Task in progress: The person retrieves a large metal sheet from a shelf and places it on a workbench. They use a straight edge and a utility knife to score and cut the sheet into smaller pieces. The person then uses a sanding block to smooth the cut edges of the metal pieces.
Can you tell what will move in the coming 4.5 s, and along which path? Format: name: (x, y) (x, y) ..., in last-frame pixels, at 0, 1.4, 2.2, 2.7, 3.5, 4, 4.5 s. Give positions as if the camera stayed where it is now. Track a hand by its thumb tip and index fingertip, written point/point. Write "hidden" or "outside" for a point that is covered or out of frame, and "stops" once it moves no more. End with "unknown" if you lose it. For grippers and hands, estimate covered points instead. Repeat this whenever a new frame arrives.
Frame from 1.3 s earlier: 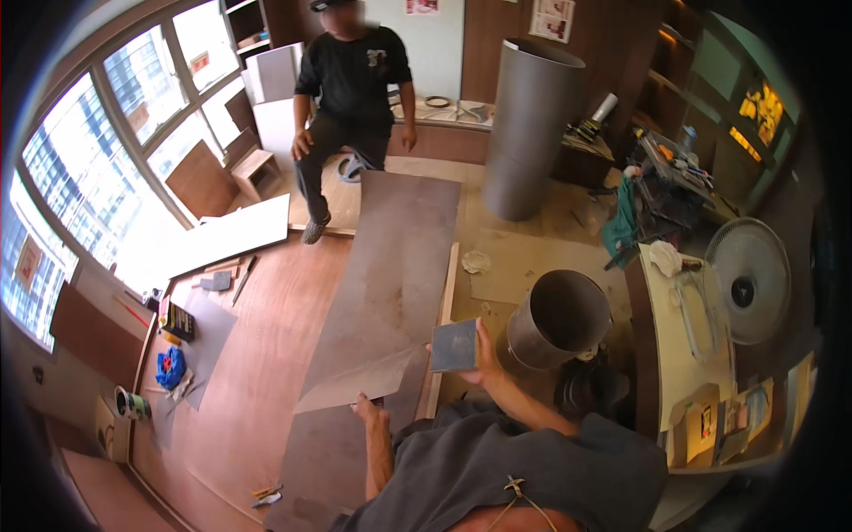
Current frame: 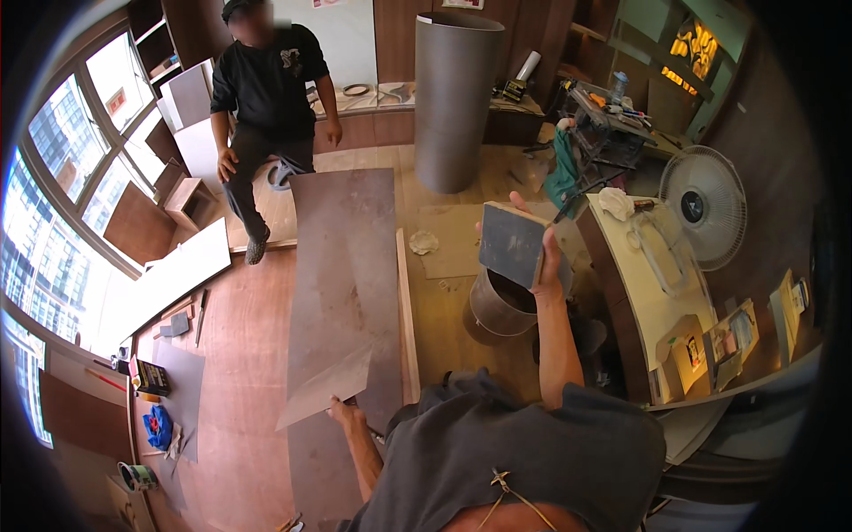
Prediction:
square sanding block: (513, 245) (449, 298) (478, 311) (486, 307) (390, 376) (443, 257) (428, 377)
right hand: (552, 233)/(514, 195) (452, 326)/(447, 262) (520, 277)/(455, 271) (540, 279)/(455, 267) (430, 370)/(344, 357) (474, 245)/(377, 245) (410, 360)/(396, 364)

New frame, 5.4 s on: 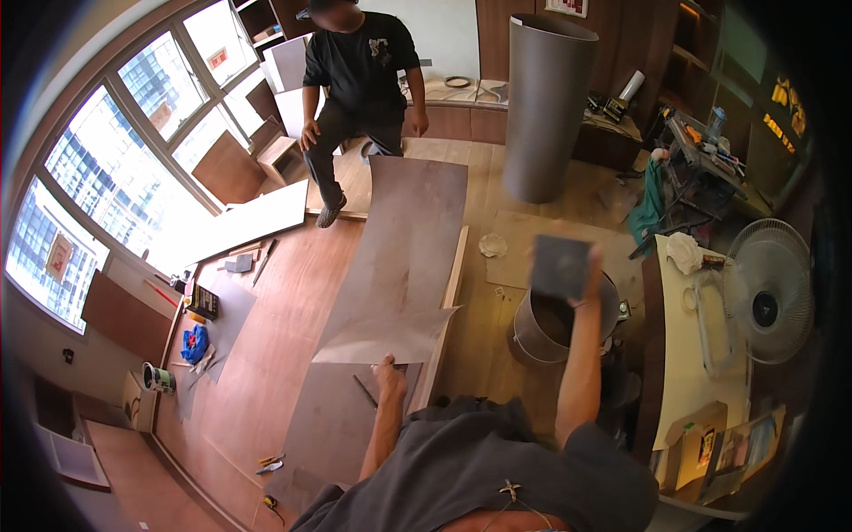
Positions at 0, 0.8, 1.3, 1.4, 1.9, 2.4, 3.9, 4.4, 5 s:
thin brushed metal sheet: (385, 335) (421, 341) (409, 343) (409, 345) (379, 331) (391, 325) (408, 344) stops
square sanding block: (560, 267) (558, 338) (524, 395) (506, 403) (511, 286) (458, 418) (470, 394) (444, 385) (456, 340)
left hand: (390, 354)/(384, 351) (425, 363)/(416, 356) (410, 365)/(400, 355) (412, 372)/(402, 361) (382, 368)/(375, 357) (395, 362)/(388, 353) (433, 366)/(444, 340) stops
right hand: (589, 253)/(548, 242) (575, 316)/(552, 317) (539, 368)/(521, 378) (516, 378)/(500, 389) (511, 267)/(497, 269) (449, 397)/(455, 404) (471, 375)/(468, 384) (437, 377)/(453, 373) (446, 340)/(463, 335)

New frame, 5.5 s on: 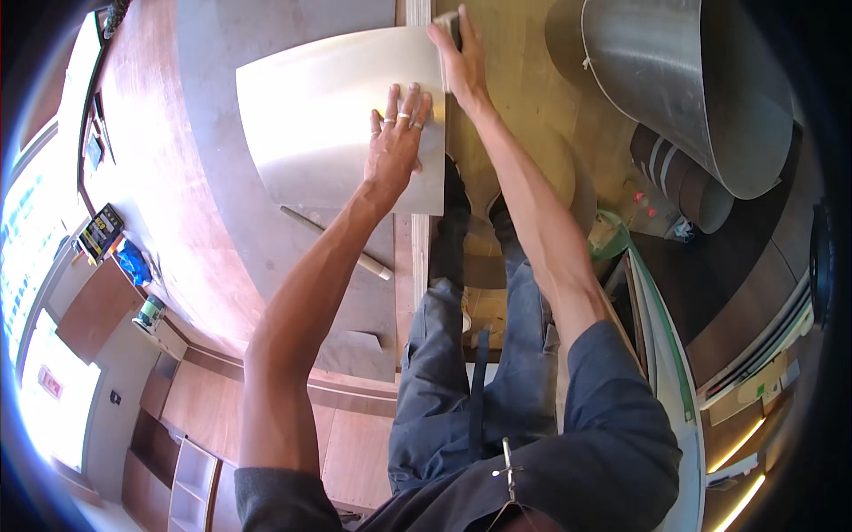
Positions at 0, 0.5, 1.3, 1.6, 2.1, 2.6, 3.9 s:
thin brushed metal sheet: (343, 122) (341, 124) (345, 125) (341, 134) (348, 132) (332, 142) (335, 185)
square sanding block: (450, 40) (451, 48) (444, 51) (449, 215) (470, 277) (599, 267) (629, 431)
left hand: (412, 162)/(426, 97) (413, 165)/(425, 100) (414, 162)/(425, 98) (412, 168)/(422, 104) (414, 174)/(423, 104) (451, 197)/(432, 144) (603, 454)/(637, 415)
right hand: (431, 53)/(463, 29) (428, 63)/(463, 37) (424, 48)/(459, 19) (429, 195)/(461, 161) (460, 261)/(473, 237) (604, 254)/(610, 233) (764, 328)/(756, 327)

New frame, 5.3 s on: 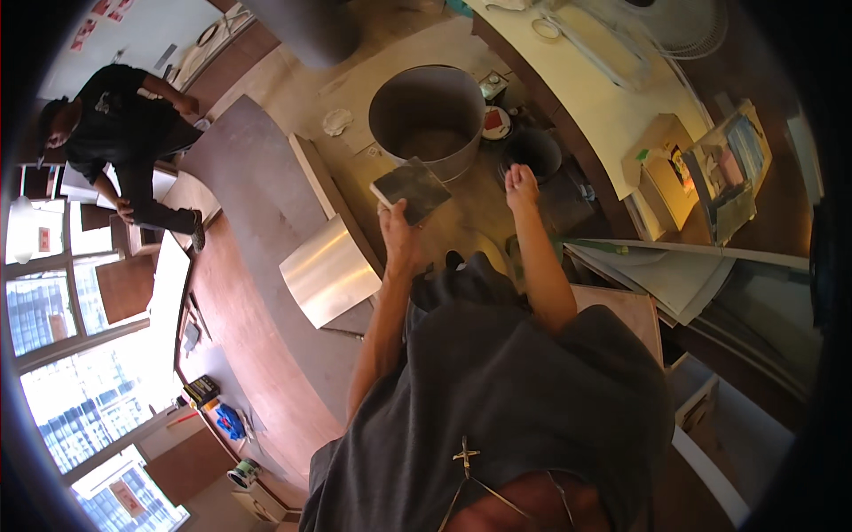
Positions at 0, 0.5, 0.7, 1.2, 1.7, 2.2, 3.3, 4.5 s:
thin brushed metal sheet: (330, 271) (330, 271) (330, 271) (330, 271) (330, 271) (330, 271) (342, 267) (319, 247)
square sanding block: (411, 193) (382, 210) (382, 198) (388, 192) (350, 238) (417, 218) (425, 261) hidden
left hand: (404, 201)/(401, 188) (368, 217)/(367, 208) (370, 208)/(366, 197) (367, 200)/(373, 192) (346, 238)/(343, 234) (412, 234)/(397, 219) (357, 294)/(367, 297) (324, 288)/(315, 286)
right hand: (522, 165)/(524, 169) (499, 158)/(499, 160) (568, 176)/(565, 174) (523, 134)/(498, 134) (387, 201)/(384, 195) (416, 199)/(408, 211) (414, 250)/(425, 255) (367, 191)/(366, 195)

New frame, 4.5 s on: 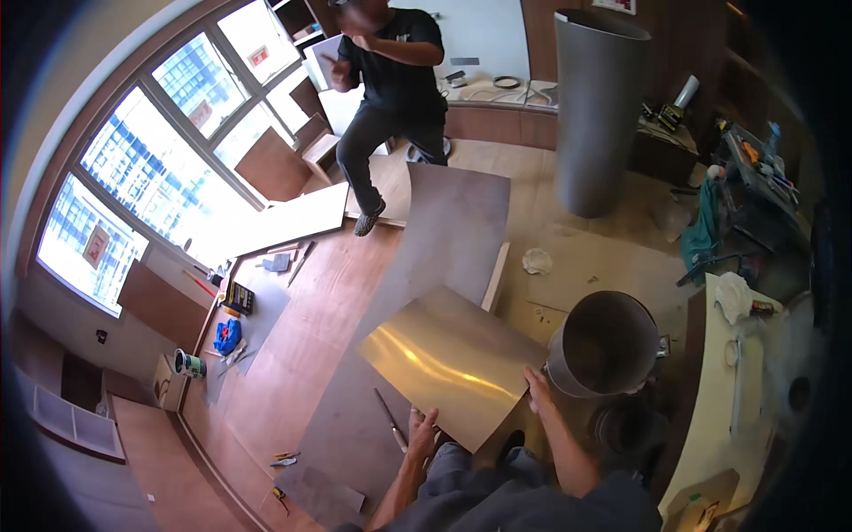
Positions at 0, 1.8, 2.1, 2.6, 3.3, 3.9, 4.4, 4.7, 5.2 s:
thin brushed metal sheet: (453, 366) (529, 317) (523, 323) (508, 308) (478, 313) (423, 323) (405, 318) (381, 325) (342, 320)
left hand: (437, 409)/(428, 396) (512, 395)/(516, 389) (504, 396)/(508, 388) (488, 390)/(489, 372) (483, 390)/(482, 371) (433, 381)/(440, 367) (411, 371)/(417, 357) (403, 375)/(409, 362) (372, 364)/(375, 349)
right hand: (526, 369)/(521, 369) (629, 350)/(627, 358) (631, 348)/(629, 359) (639, 345)/(622, 345) (589, 342)/(585, 347) (636, 335)/(631, 319) (491, 384)/(483, 373) (443, 386)/(442, 392) (411, 387)/(412, 397)

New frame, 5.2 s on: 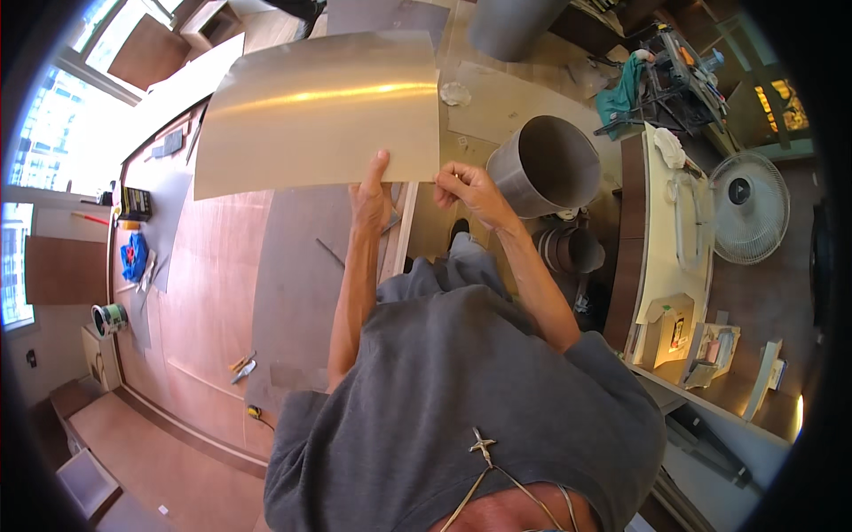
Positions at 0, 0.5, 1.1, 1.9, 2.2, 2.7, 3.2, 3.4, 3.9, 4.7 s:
thin brushed metal sheet: (319, 113) (295, 130) (249, 180) (278, 168) (278, 159) (262, 153) (301, 184) (330, 164) (430, 76) (481, 84)
square sanding block: hidden (383, 213) (383, 213) (377, 202) (365, 171) (380, 207) (396, 218) (396, 218) hidden hidden
left hand: (384, 153)/(379, 136) (360, 171)/(349, 154) (292, 198)/(283, 191) (301, 181)/(297, 179) (310, 173)/(309, 170) (309, 170)/(300, 169) (341, 211)/(335, 206) (374, 205)/(367, 197) (477, 118)/(466, 109) (513, 129)/(499, 120)
right hand: (442, 172)/(440, 186) (411, 187)/(415, 194) (413, 191)/(414, 197) (368, 214)/(381, 188) (370, 156)/(360, 162) (371, 210)/(387, 193) (412, 225)/(425, 206) (453, 227)/(467, 216) (546, 149)/(542, 154) (605, 110)/(603, 102)

